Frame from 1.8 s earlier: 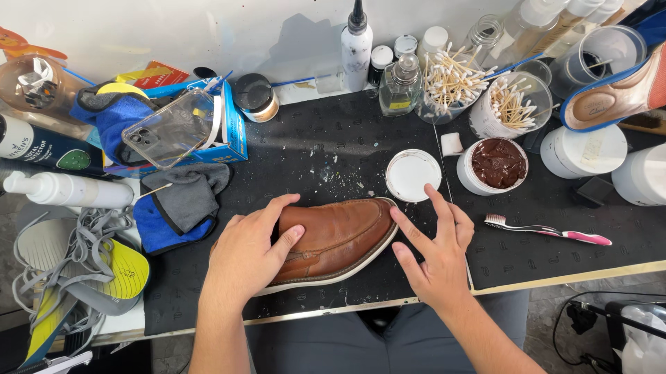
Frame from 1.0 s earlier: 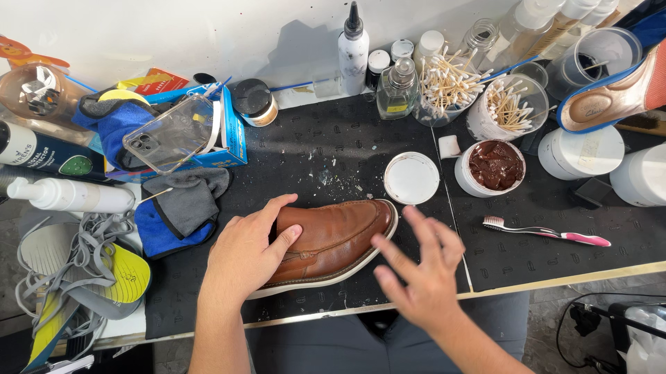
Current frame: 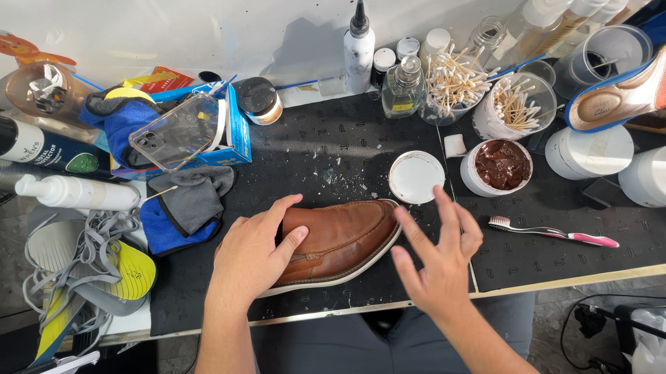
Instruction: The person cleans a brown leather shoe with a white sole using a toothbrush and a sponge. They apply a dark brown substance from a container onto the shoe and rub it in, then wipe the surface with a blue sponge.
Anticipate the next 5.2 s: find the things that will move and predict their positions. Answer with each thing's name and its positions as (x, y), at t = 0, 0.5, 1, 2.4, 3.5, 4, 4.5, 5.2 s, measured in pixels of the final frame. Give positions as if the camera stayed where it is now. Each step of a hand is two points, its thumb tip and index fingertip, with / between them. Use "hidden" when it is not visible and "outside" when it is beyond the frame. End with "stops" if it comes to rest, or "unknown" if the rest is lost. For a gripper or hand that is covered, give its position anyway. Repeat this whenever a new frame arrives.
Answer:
brown leather shoe with white sole: (315, 245) (317, 247) (316, 247) (324, 255) (328, 251) (325, 258) (324, 263) (338, 272)
left hand: (304, 230)/(297, 196) (304, 230)/(297, 198) (306, 230)/(296, 196) (317, 257)/(308, 225) (320, 251)/(309, 222) (332, 287)/(311, 233) (352, 302)/(320, 275) (364, 302)/(326, 243)
right hand: (393, 252)/(396, 218) (385, 257)/(384, 230) (388, 246)/(388, 225) (393, 277)/(395, 243) (382, 259)/(392, 214) (388, 267)/(400, 223) (398, 259)/(401, 216) (398, 259)/(405, 229)

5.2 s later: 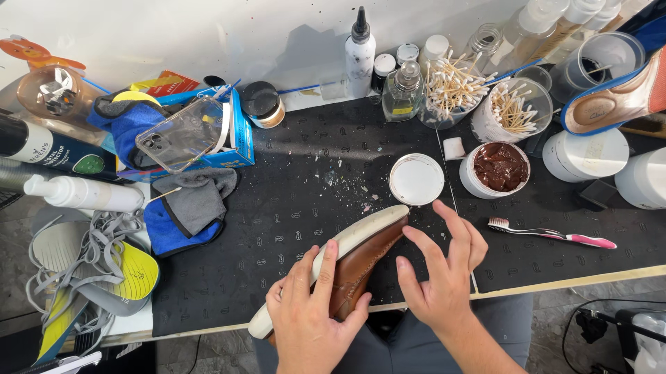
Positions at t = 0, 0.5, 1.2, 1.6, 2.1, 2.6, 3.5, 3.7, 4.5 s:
brown leather shoe with white sole: (341, 270) (346, 268) (347, 264) (343, 267) (344, 264) (345, 266) (349, 265) (353, 264) (356, 263)
pink and white toothbrush: (553, 234) (553, 234) (553, 234) (553, 234) (553, 234) (553, 234) (553, 234) (553, 234) (562, 206)
left hand: (366, 300)/(329, 240) (364, 300)/(333, 240) (365, 290)/(338, 234) (363, 289)/(342, 233) (364, 289)/(341, 233) (365, 289)/(343, 234) (360, 277)/(338, 232) (363, 276)/(340, 231) (365, 277)/(342, 227)
right hand: (401, 257)/(408, 227) (507, 207)/(510, 180) (477, 223)/(480, 195) (396, 267)/(392, 240) (390, 268)/(387, 240) (396, 265)/(398, 235) (458, 260)/(462, 236) (570, 252)/(580, 232) (577, 225)/(580, 213)

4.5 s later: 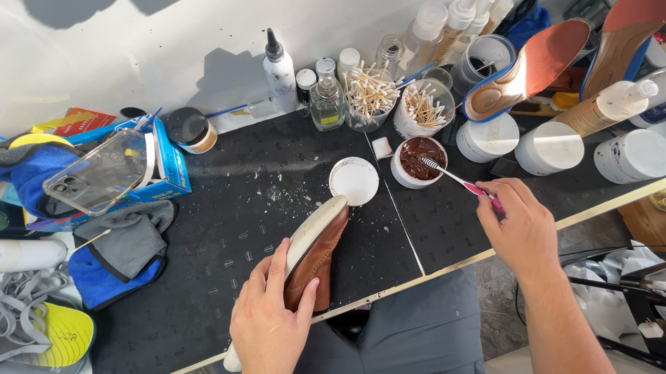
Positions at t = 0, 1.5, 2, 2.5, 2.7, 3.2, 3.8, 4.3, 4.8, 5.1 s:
pink and white toothbrush: (464, 183) (351, 257) (333, 273) (359, 247) (350, 262) (358, 252) (347, 260) (325, 286) (363, 243) (345, 265)
left hand: (314, 282)/(282, 238) (311, 282)/(276, 238) (311, 283)/(275, 238) (314, 285)/(273, 238) (317, 285)/(274, 237) (312, 288)/(272, 236) (313, 293)/(268, 239) stops
right hand: (482, 197)/(482, 186) (372, 268)/(375, 256) (368, 271)/(370, 261) (375, 259)/(378, 250) (370, 265)/(372, 255) (375, 260)/(378, 251) (368, 269)/(369, 259) (362, 276)/(360, 266) (381, 249)/(383, 238) (363, 271)/(366, 261)

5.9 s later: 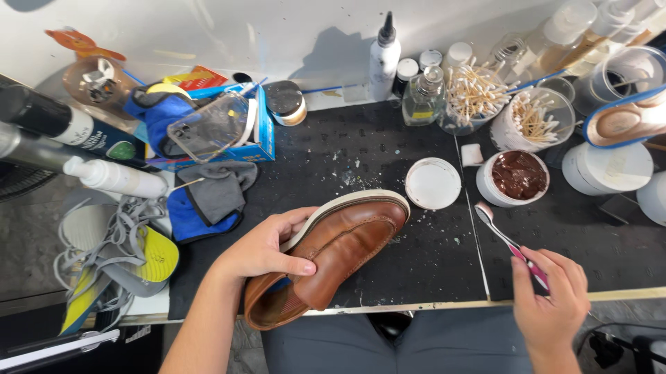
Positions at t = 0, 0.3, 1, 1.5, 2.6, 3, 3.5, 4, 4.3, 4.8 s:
brown leather shoe with white sole: (329, 255) (316, 257) (320, 254) (318, 254) (316, 253) (320, 252) (320, 253) (318, 255) (315, 256) (313, 250)
pink and white toothbrush: (514, 247) (508, 251) (445, 253) (432, 239) (430, 242) (423, 235) (428, 241) (430, 256) (428, 253) (448, 253)
left hand: (314, 271)/(334, 213) (306, 244)/(334, 204) (339, 283)/(340, 220) (336, 286)/(343, 224) (337, 286)/(342, 223) (340, 283)/(345, 222) (340, 285)/(344, 223) (339, 286)/(344, 224) (338, 284)/(344, 223) (330, 265)/(343, 214)
right hand: (517, 257)/(526, 253) (509, 261)/(519, 248) (449, 260)/(447, 247) (437, 249)/(436, 237) (435, 251)/(432, 238) (429, 247)/(429, 235) (434, 250)/(433, 237) (435, 264)/(435, 251) (432, 261)/(432, 246) (447, 262)/(451, 247)

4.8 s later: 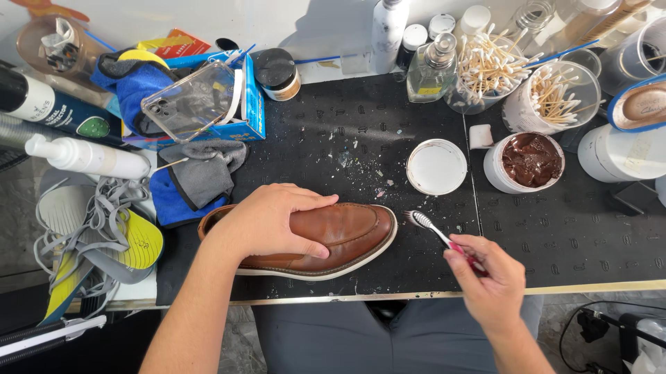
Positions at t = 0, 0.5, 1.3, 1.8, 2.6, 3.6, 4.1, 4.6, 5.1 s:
brown leather shoe with white sole: (304, 241) (309, 236) (339, 233) (336, 221) (330, 199) (325, 198) (328, 198) (323, 202) (330, 203)
pink and white toothbrush: (450, 242) (434, 237) (527, 242) (565, 194) (402, 278) (364, 264) (364, 254) (366, 249) (373, 242)
left hand: (322, 258)/(337, 201) (323, 249)/(343, 201) (348, 307)/(381, 287) (304, 284)/(324, 255) (333, 304)/(306, 249) (327, 314)/(304, 251) (329, 315)/(306, 252) (312, 323)/(302, 253) (295, 286)/(304, 252)
right hand: (448, 252)/(453, 237) (435, 247)/(439, 233) (526, 252)/(529, 233) (570, 202)/(571, 197) (409, 280)/(404, 269) (371, 262)/(360, 253) (371, 257)/(362, 247) (373, 252)/(365, 242) (378, 247)/(373, 235)

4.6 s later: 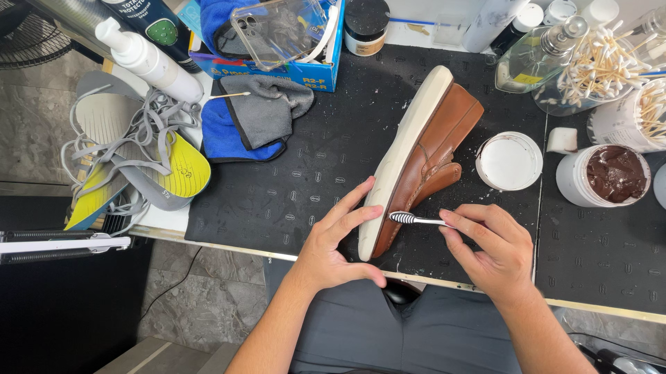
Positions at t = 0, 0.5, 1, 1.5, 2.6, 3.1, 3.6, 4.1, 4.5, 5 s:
brown leather shoe with white sole: (420, 161) (430, 163) (426, 169) (429, 170) (441, 152) (446, 149) (443, 151) (440, 150) (423, 152) (429, 163)
pink and white toothbrush: (442, 222) (451, 217) (446, 219) (442, 227) (473, 231) (478, 232) (474, 229) (464, 244) (461, 248) (469, 205)
left hand: (381, 283)/(382, 211) (373, 241)/(384, 210) (371, 231)/(376, 186) (379, 224)/(374, 176) (419, 172)/(384, 127) (425, 163)/(386, 122) (421, 166)/(382, 122) (414, 163)/(382, 121) (370, 170)/(409, 177) (375, 193)/(417, 195)
right hand: (446, 228)/(446, 214) (453, 223)/(456, 208) (445, 226)/(450, 211) (440, 229)/(446, 213) (478, 236)/(484, 222) (483, 236)/(487, 224) (479, 229)/(484, 216) (471, 242)/(476, 234) (470, 242)/(472, 235) (476, 214)/(479, 198)

